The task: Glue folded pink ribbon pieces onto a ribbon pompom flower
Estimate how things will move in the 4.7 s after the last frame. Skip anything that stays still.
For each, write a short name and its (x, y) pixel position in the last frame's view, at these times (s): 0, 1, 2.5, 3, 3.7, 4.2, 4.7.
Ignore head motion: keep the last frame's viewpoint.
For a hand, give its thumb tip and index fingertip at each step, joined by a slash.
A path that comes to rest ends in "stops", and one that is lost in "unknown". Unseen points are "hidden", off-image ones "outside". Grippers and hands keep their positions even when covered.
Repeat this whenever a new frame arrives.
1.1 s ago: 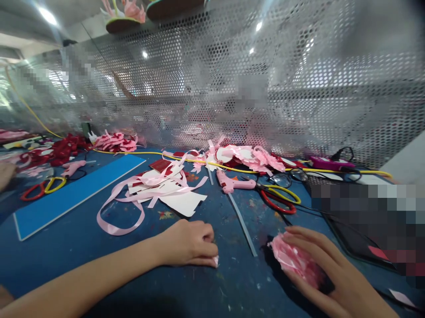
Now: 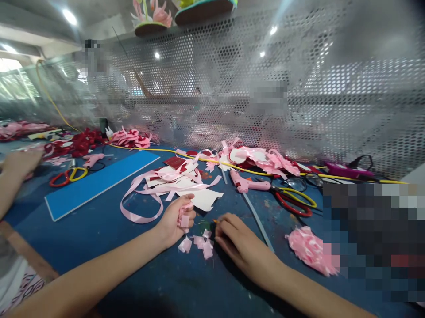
bunch of small pink ribbon pieces: (186, 221) (183, 218) (171, 208) (176, 209) (178, 204) (174, 208) (171, 210)
left hand: (193, 198)/(190, 201) (188, 198)/(190, 197) (176, 185)/(166, 198) (182, 190)/(179, 191) (179, 182)/(178, 194) (173, 181)/(176, 187) (169, 176)/(165, 190)
right hand: (221, 237)/(215, 239) (181, 205)/(171, 207) (186, 195)/(182, 195) (178, 196)/(174, 200) (182, 210)/(185, 213) (186, 238)/(183, 232) (193, 246)/(193, 250)

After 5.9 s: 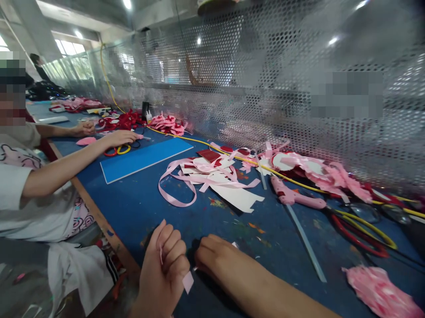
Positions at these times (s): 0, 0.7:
bunch of small pink ribbon pieces: (179, 269) (227, 289)
left hand: (163, 224)/(158, 248) (213, 241)/(218, 259)
right hand: (206, 263)/(203, 270) (249, 277)/(241, 282)

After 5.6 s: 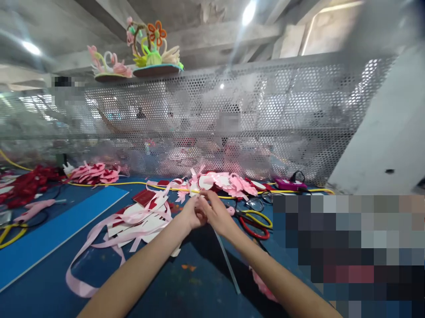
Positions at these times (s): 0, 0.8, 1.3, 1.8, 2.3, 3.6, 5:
pink hot glue gun: (230, 211) (230, 211) (230, 211) (230, 211) (210, 212) (215, 222) (215, 222)
bunch of small pink ribbon pieces: (201, 210) (185, 208) stops
left hand: (202, 188)/(207, 189) (181, 177)/(191, 193) (188, 195)/(190, 195) (181, 204)/(185, 201) (199, 216)/(205, 212) (185, 241)/(176, 234) (188, 244)/(178, 234)
right hand: (202, 196)/(198, 195) (235, 171)/(236, 174) (238, 172)/(239, 176) (238, 174)/(240, 177) (222, 213)/(212, 203) (188, 247)/(191, 251) (195, 200)/(194, 194)

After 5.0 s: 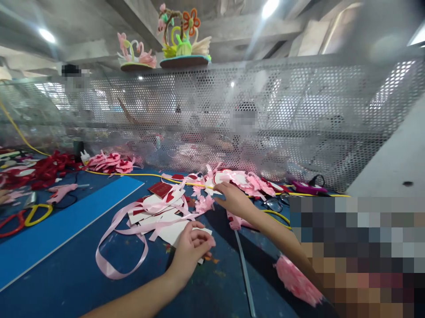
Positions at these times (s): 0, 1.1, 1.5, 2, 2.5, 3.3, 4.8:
pink hot glue gun: (236, 221) (232, 263) (230, 266) (230, 267) (230, 251) (238, 224) (238, 224)
small folded pink ribbon piece: (211, 241) (199, 227) (201, 229) (203, 230) (202, 230) (220, 261) (223, 268)
left hand: (216, 239)/(202, 229) (202, 227)/(190, 216) (204, 228)/(193, 216) (204, 228)/(194, 216) (204, 228)/(193, 216) (226, 262)/(210, 239) (223, 269)/(221, 253)
right hand: (216, 197)/(214, 191) (253, 258)/(237, 254) (252, 260)/(237, 258) (253, 260)/(238, 259) (248, 251)/(238, 244) (229, 265)/(224, 266) (230, 269)/(230, 275)

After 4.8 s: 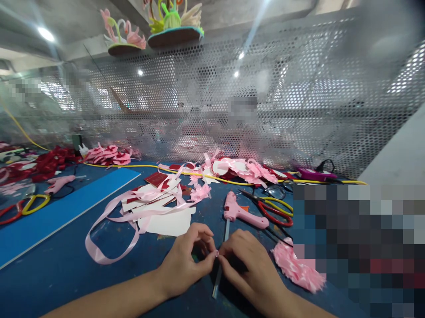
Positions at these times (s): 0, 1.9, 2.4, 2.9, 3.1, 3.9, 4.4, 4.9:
pink hot glue gun: (237, 211) (237, 211) (237, 211) (237, 211) (237, 211) (242, 202) (257, 224) (261, 265)
long pink ribbon: (111, 236) (111, 229) (106, 248) (104, 256) (99, 246) (102, 239) stops
small folded pink ribbon piece: (216, 254) (252, 266) stops
small folded pink ribbon piece: hidden hidden hidden hidden hidden hidden (201, 195) (217, 229)
left hand: (214, 254)/(212, 237) (154, 215)/(159, 210) outside (67, 299)/(83, 275) (130, 282)/(147, 272) (168, 199)/(175, 202) (199, 192)/(201, 195) (219, 229)/(209, 221)

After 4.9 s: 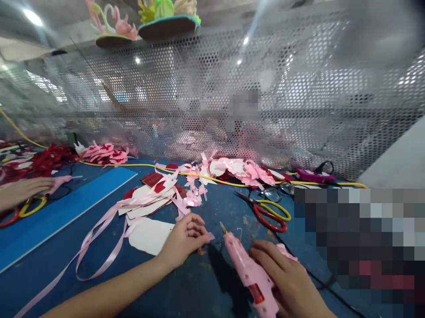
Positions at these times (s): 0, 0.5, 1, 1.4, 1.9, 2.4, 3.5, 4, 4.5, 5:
pink hot glue gun: (251, 274) (243, 283) (242, 282) (248, 223) (241, 215) stops
small folded pink ribbon piece: (210, 237) (211, 236) (211, 237) (211, 238) (223, 265) (224, 268) (225, 279) (229, 289) hidden hidden
left hand: (211, 238)/(203, 227) (210, 235)/(201, 219) (209, 236)/(200, 219) (208, 236)/(197, 221) (222, 265)/(209, 237) (224, 268)/(211, 239) (217, 278)/(221, 266) (215, 288)/(231, 295) (215, 291)/(230, 303) (218, 290)/(230, 302)
right hand: (263, 276)/(242, 256) (265, 279)/(250, 278) (271, 285)/(253, 282) (258, 235)/(254, 225) (226, 273)/(220, 270) (229, 272)/(222, 273) (232, 279)/(229, 288) (233, 295)/(236, 312) (234, 295)/(238, 313) (237, 297)/(236, 309)

